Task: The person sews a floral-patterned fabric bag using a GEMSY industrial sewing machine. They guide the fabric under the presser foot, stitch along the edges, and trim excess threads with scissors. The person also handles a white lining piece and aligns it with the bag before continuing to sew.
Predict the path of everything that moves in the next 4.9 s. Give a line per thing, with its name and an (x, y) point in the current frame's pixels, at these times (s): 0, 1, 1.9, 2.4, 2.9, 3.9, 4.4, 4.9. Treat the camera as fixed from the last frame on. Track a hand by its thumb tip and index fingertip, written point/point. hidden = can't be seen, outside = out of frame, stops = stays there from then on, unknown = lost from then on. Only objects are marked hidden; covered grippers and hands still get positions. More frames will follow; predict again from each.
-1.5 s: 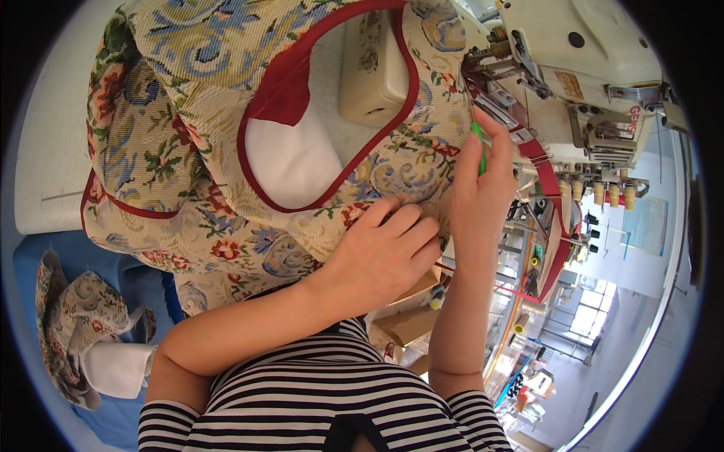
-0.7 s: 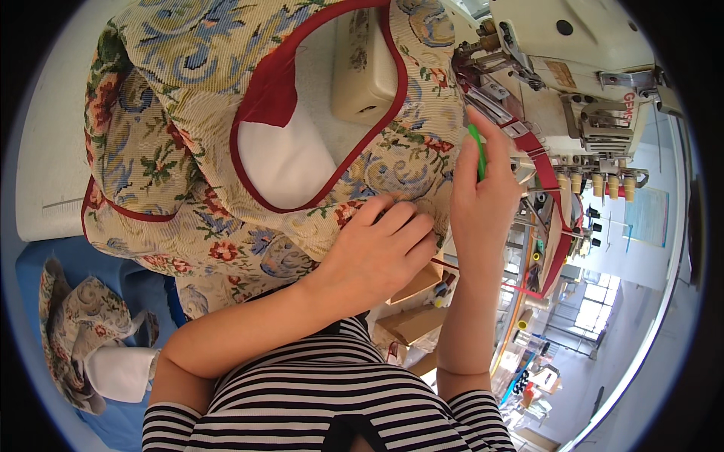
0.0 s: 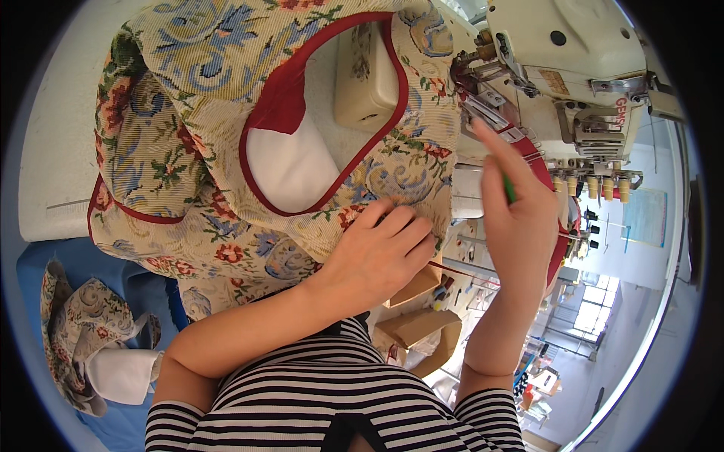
floral fabric piece with red trim: (226, 164) (225, 154) (225, 151) (225, 153) (218, 132) (217, 122) (217, 114) (219, 116)
green-handled awl: (507, 183) (526, 131) (512, 122) (516, 121) (465, 169) (469, 148) (454, 129) (454, 122)
right hand: (492, 158)/(490, 126) (525, 123)/(517, 115) (514, 115)/(505, 109) (514, 118)/(507, 109) (467, 181)/(469, 151) (463, 145)/(464, 123) (458, 164)/(453, 138) (455, 152)/(453, 126)

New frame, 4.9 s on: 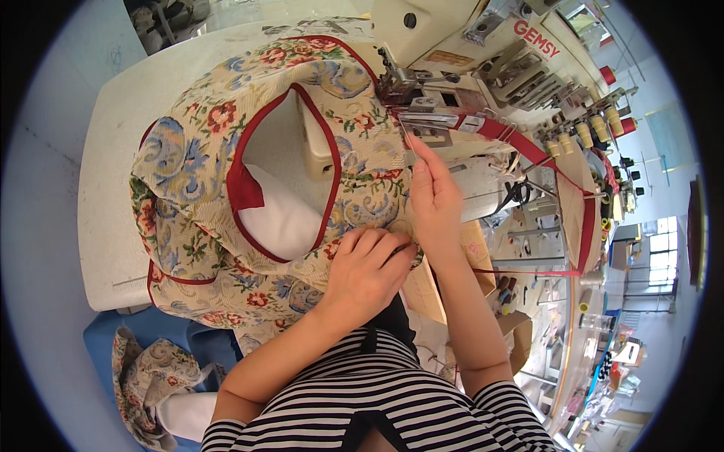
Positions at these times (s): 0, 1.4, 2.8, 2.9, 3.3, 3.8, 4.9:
floral fabric piece with red trim: (221, 203) (232, 221) (232, 208) (230, 208) (219, 212) (250, 257) (231, 227)
green-handled awl: (406, 138) (420, 148) (452, 114) (447, 113) (478, 169) (461, 208) (436, 178)
left hand: (403, 264)/(413, 249) (408, 267)/(417, 250) (407, 267)/(416, 250) (408, 265)/(416, 249) (405, 257)/(413, 246) (395, 263)/(408, 250) (365, 146)/(369, 125)
right hand: (417, 164)/(409, 141) (416, 155)/(414, 132) (432, 118)/(429, 114) (429, 116)/(426, 111) (474, 177)/(465, 151) (447, 206)/(449, 199) (390, 195)/(376, 211)

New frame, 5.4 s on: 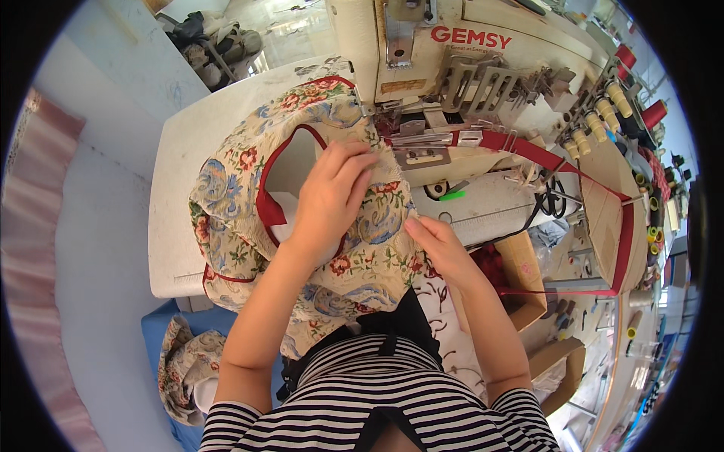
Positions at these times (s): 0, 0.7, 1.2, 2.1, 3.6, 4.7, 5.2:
floral fabric piece with red trim: (266, 237) (260, 229) (259, 230) (300, 255) (268, 193) (290, 221) (309, 233)
left hand: (369, 177)/(374, 157) (375, 175)/(378, 157) (370, 156)/(371, 146) (337, 92)/(328, 88) (315, 118)/(312, 113) (378, 189)/(383, 170) (361, 158)/(362, 145)
right hand: (408, 220)/(401, 239) (415, 212)/(397, 222) (415, 198)/(398, 210) (432, 221)/(426, 230) (435, 233)/(429, 237) (420, 232)/(410, 234) (412, 217)/(407, 229)

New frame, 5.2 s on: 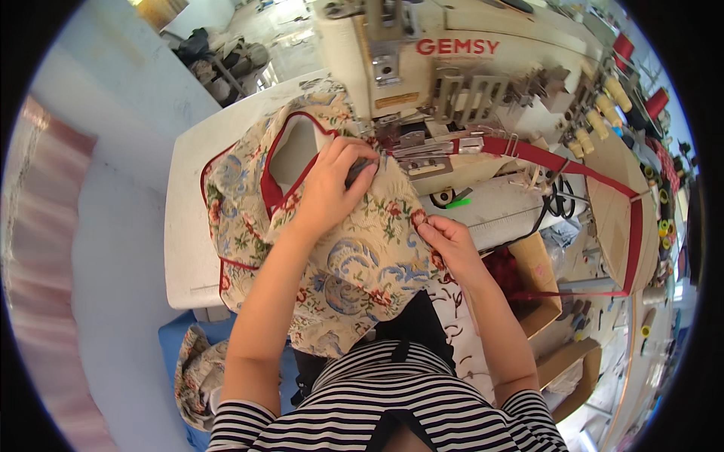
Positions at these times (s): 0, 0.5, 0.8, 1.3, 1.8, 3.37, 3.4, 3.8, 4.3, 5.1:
floral fabric piece with red trim: (322, 243) (315, 229) (317, 229) (309, 245) (303, 226) (304, 214) (305, 216) (317, 221) (318, 220) (300, 202)
red binding tape: (547, 160) (547, 160) (547, 160) (547, 160) (547, 160) (547, 160) (547, 160) (547, 160) (574, 181) (533, 217)
left hand: (371, 169)/(372, 157) (329, 284)/(318, 266) (323, 283)/(318, 274) (202, 242)/(197, 238) (320, 286)/(313, 274) (281, 200)/(271, 200) (281, 200)/(271, 200) (273, 212)/(263, 191) (268, 256)/(271, 238) (308, 79)/(308, 68)
right hand: (423, 226)/(418, 238) (424, 279)/(435, 270) (407, 284)/(417, 284) (434, 311)/(424, 309) (406, 243)/(402, 248) (424, 227)/(414, 238) (424, 226)/(413, 237) (449, 257)/(448, 251) (631, 208)/(629, 196) (503, 278)/(499, 259)

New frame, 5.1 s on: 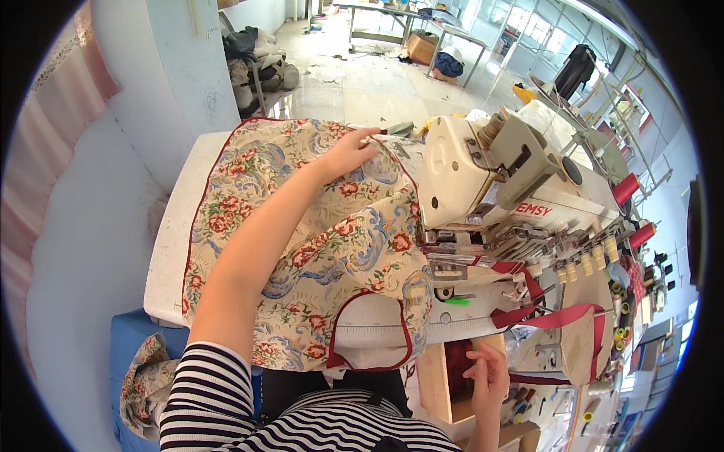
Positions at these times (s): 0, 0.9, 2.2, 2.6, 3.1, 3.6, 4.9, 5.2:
floral fabric piece with red trim: (317, 249) (284, 280) (280, 300) (278, 299) (278, 299) (278, 298) (323, 257) (319, 259)
left hand: (375, 145)/(376, 132) (332, 212)/(338, 204) (321, 253)/(321, 260) (318, 253)/(324, 257) (317, 249)/(323, 253) (316, 248)/(324, 250) (306, 285)/(308, 268) (387, 333)/(382, 314)
right hand: (481, 360)/(481, 346) (350, 252)/(355, 243) (360, 259)/(357, 258) (350, 258)/(346, 257) (364, 260)/(346, 257) (375, 261)/(354, 255) (424, 328)/(401, 321) (427, 298)/(414, 292)

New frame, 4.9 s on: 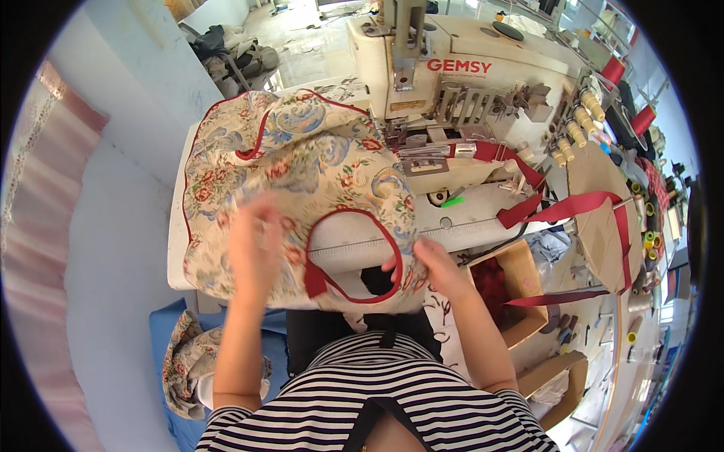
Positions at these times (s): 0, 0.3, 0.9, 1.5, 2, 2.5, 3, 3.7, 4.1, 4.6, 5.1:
floral fabric piece with red trim: (294, 192) (299, 199) (310, 196) (312, 191) (308, 190) (312, 190) (312, 180) (313, 191) (314, 215) (307, 214) (290, 204)
left hand: (280, 219)/(275, 202) (381, 253)/(376, 238) (383, 238)/(369, 197) (380, 212)/(364, 166) (365, 187)/(353, 144) (350, 242)/(348, 236) (342, 207)/(339, 203) (267, 246)/(262, 244) (242, 179)/(241, 164) (386, 211)/(403, 187) (374, 197)/(399, 176)
right hand: (414, 237)/(392, 239) (411, 207)/(398, 205) (407, 221)/(395, 222) (409, 228)/(399, 236) (406, 240)/(396, 251) (408, 242)/(390, 246) (408, 227)/(387, 228) (393, 240)/(381, 230) (391, 237)/(375, 226) (389, 223)/(374, 209) (363, 210)/(354, 193)

